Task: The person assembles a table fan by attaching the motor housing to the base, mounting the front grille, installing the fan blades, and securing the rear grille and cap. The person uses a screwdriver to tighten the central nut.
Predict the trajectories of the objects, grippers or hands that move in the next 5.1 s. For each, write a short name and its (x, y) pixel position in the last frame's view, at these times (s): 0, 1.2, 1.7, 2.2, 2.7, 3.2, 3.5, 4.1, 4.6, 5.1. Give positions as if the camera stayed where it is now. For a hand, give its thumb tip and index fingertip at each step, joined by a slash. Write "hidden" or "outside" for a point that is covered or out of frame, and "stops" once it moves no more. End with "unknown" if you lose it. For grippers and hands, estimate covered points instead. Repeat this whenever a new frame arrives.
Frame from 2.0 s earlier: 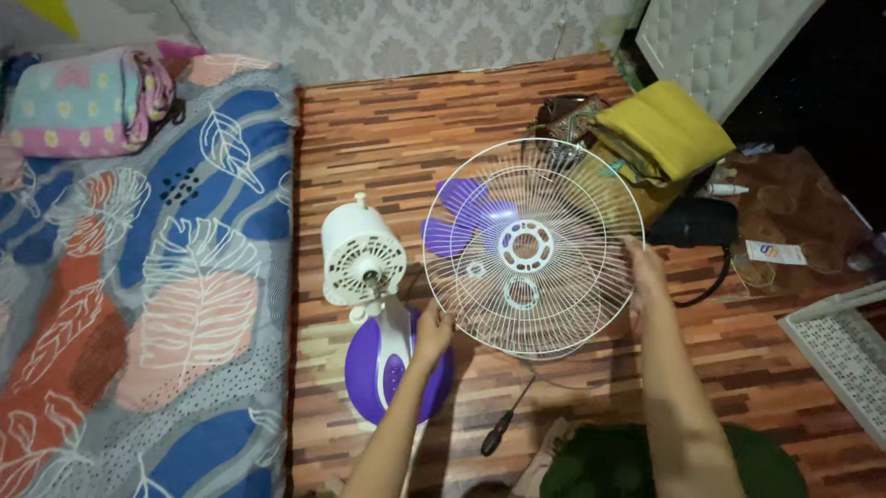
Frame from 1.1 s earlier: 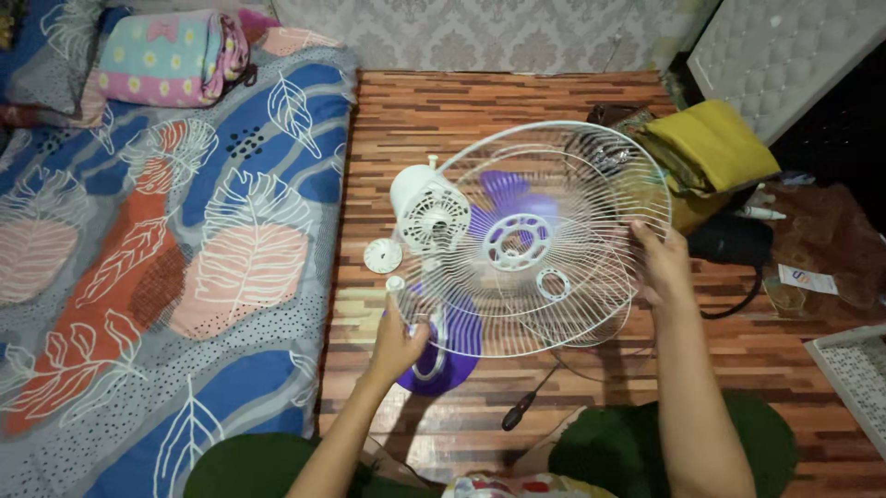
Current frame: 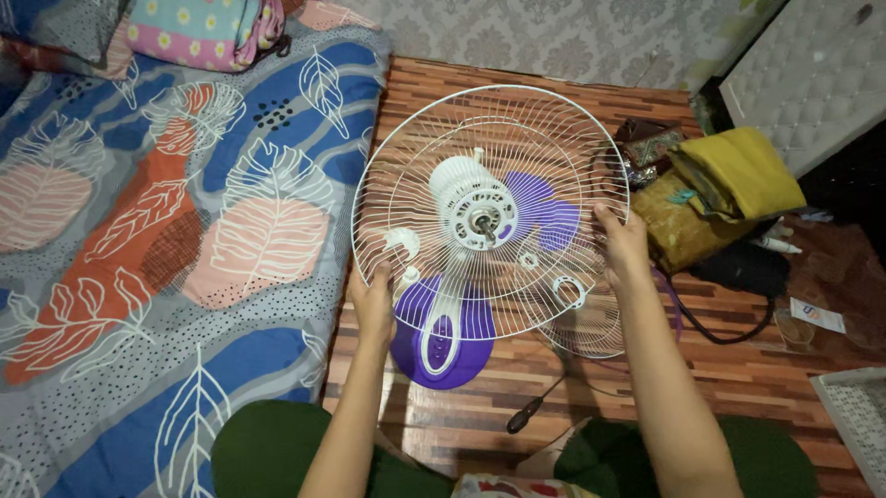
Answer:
left hand: (385, 263)/(376, 243) (372, 250)/(369, 237) (373, 249)/(369, 237) (376, 252)/(367, 237) (375, 254)/(371, 241) (372, 254)/(366, 243) (371, 254)/(366, 244) (390, 265)/(373, 251) (476, 239)/(477, 210) (477, 240)/(474, 218)
right hand: (598, 208)/(595, 204) (588, 213)/(619, 193) (493, 243)/(500, 209) (472, 235)/(477, 214) (475, 234)/(475, 218) (473, 236)/(476, 215) (473, 249)/(476, 216) (470, 247)/(476, 216) (473, 250)/(472, 216) (469, 251)/(487, 212)

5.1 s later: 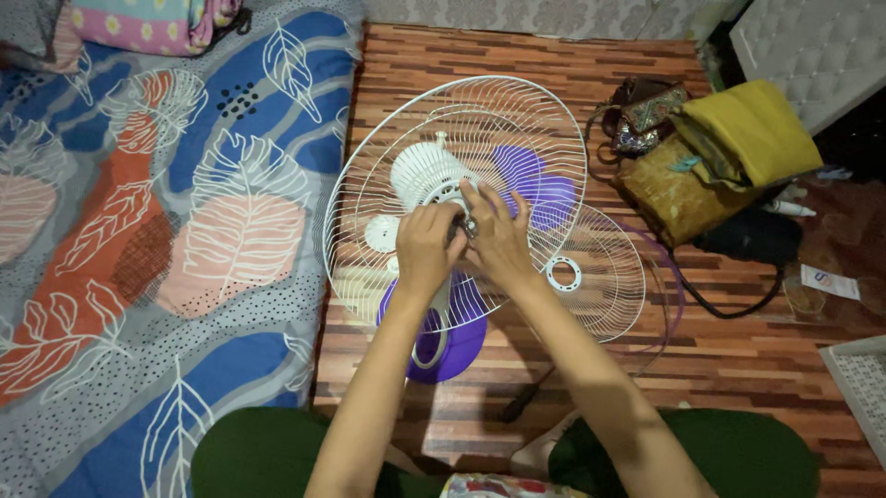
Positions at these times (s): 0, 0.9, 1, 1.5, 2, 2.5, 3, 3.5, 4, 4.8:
white wire front fan grille: (562, 274) (562, 274) (562, 274) (562, 274) (562, 274) (600, 282) (629, 293) stops
white star-shaped plastic lock nut: (526, 241) (526, 241) (526, 241) (526, 241) (526, 241) (526, 241) (526, 241) (526, 241) (526, 241) (532, 278)
left hand: (463, 232)/(457, 208) (455, 233)/(461, 206) (454, 233)/(461, 206) (455, 234)/(460, 201) (452, 232)/(453, 197) (453, 230)/(452, 196) (450, 236)/(428, 209) (539, 334)/(542, 312) (524, 322)/(531, 296) (541, 330)/(549, 311)
right hand: (456, 240)/(471, 200) (516, 230)/(515, 216) (555, 227)/(553, 221) (542, 280)/(545, 271) (526, 309)/(519, 302) (550, 326)/(559, 323) (557, 318)/(564, 322) (542, 279)/(536, 275) stops

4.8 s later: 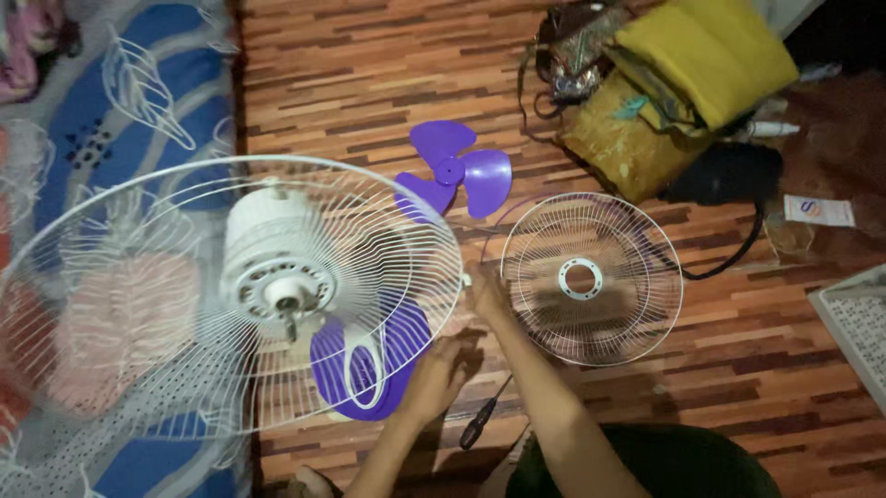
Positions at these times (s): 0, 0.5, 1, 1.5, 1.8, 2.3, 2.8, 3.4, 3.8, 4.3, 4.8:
large white wire rear fan grille: (284, 290) (284, 290) (284, 290) (297, 269) (301, 272) (298, 264) stops
white star-shaped plastic lock nut: (467, 279) (525, 231) (438, 241) (305, 311) (298, 286) (299, 278) (297, 279) (299, 275) (308, 269) (316, 259) (313, 262)
left hand: (461, 369)/(467, 345) (395, 387)/(405, 372) (137, 370)/(56, 375) (119, 357)/(97, 330) (117, 353)/(106, 330) (121, 349)/(105, 328) (129, 340)/(120, 321) (119, 342)/(105, 320) (117, 344)/(105, 323) stops
right hand: (471, 281)/(467, 275) (522, 237)/(538, 219) (431, 269)/(446, 224) (292, 347)/(286, 315) (291, 323)/(276, 297) (285, 315)/(273, 284) (281, 319)/(276, 277) (289, 311)/(280, 274) (292, 309)/(297, 262) (345, 298)/(322, 261) (317, 332)/(300, 296)

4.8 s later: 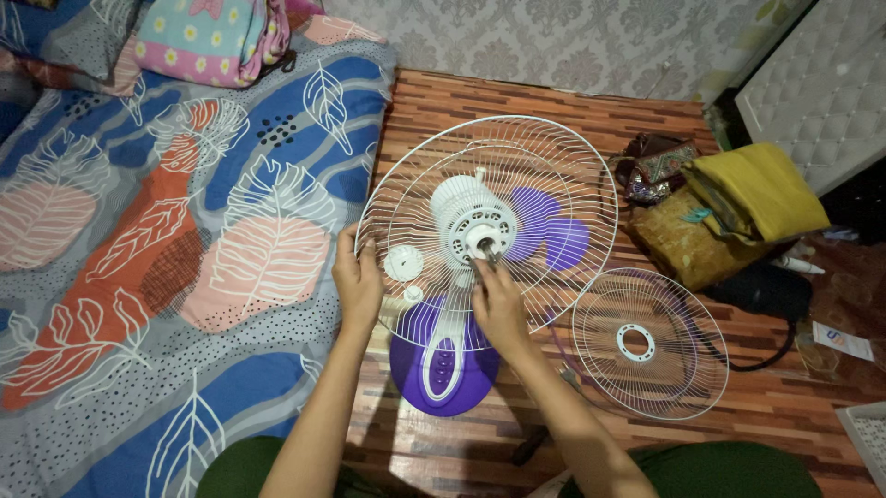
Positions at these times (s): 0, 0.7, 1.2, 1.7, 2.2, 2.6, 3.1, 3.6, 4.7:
right hand: (477, 290)/(478, 259) (474, 276)/(484, 232) (507, 276)/(504, 240) (482, 301)/(476, 257) (468, 289)/(471, 241) (489, 275)/(494, 229) (495, 289)/(492, 253) (472, 295)/(470, 246) (491, 297)/(485, 270)

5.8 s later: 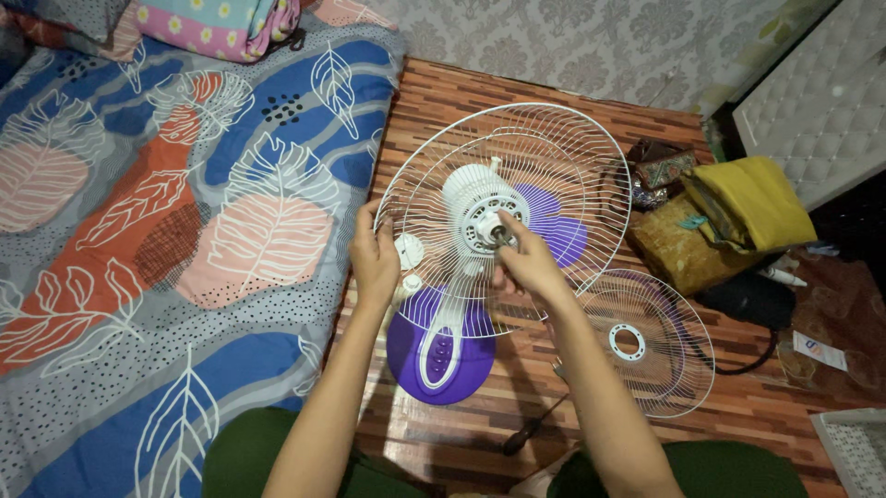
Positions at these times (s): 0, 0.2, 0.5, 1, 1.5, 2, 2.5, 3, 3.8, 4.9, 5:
right hand: (504, 254)/(502, 213) (512, 257)/(507, 215) (515, 268)/(516, 219) (488, 258)/(503, 214) (484, 244)/(507, 216) (480, 245)/(512, 221) (505, 254)/(494, 218) (497, 248)/(493, 214) (496, 244)/(495, 217) stops

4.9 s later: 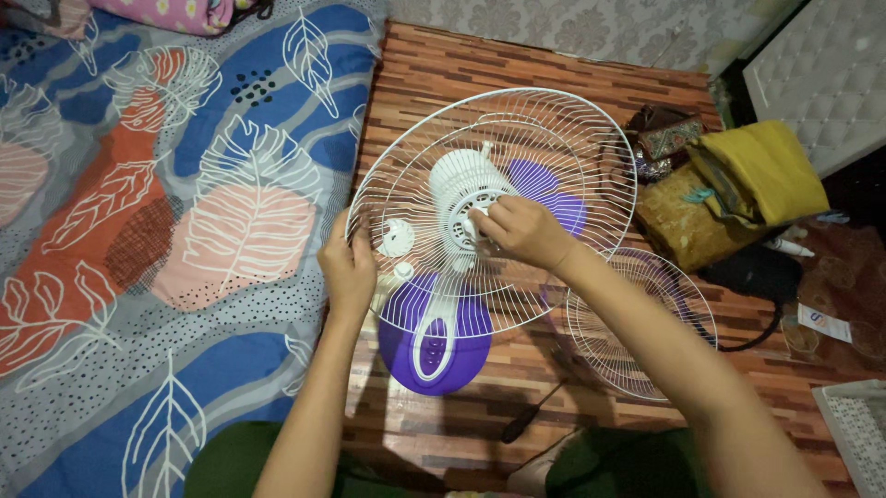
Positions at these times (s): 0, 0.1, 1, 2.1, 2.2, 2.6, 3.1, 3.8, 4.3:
left hand: (362, 224)/(361, 208) (360, 222)/(360, 207) (359, 223)/(361, 211) (368, 228)/(359, 216) (367, 242)/(360, 230) (419, 306)/(424, 312) (492, 311)/(495, 312) (516, 308)/(524, 304) (512, 308)/(526, 302)
right hand: (483, 233)/(475, 214) (482, 235)/(473, 214) (584, 209)/(619, 183) (594, 233)/(603, 218) (587, 244)/(589, 233) (548, 278)/(543, 279) (584, 286)/(575, 286) (541, 255)/(532, 254) (519, 243)/(516, 241)

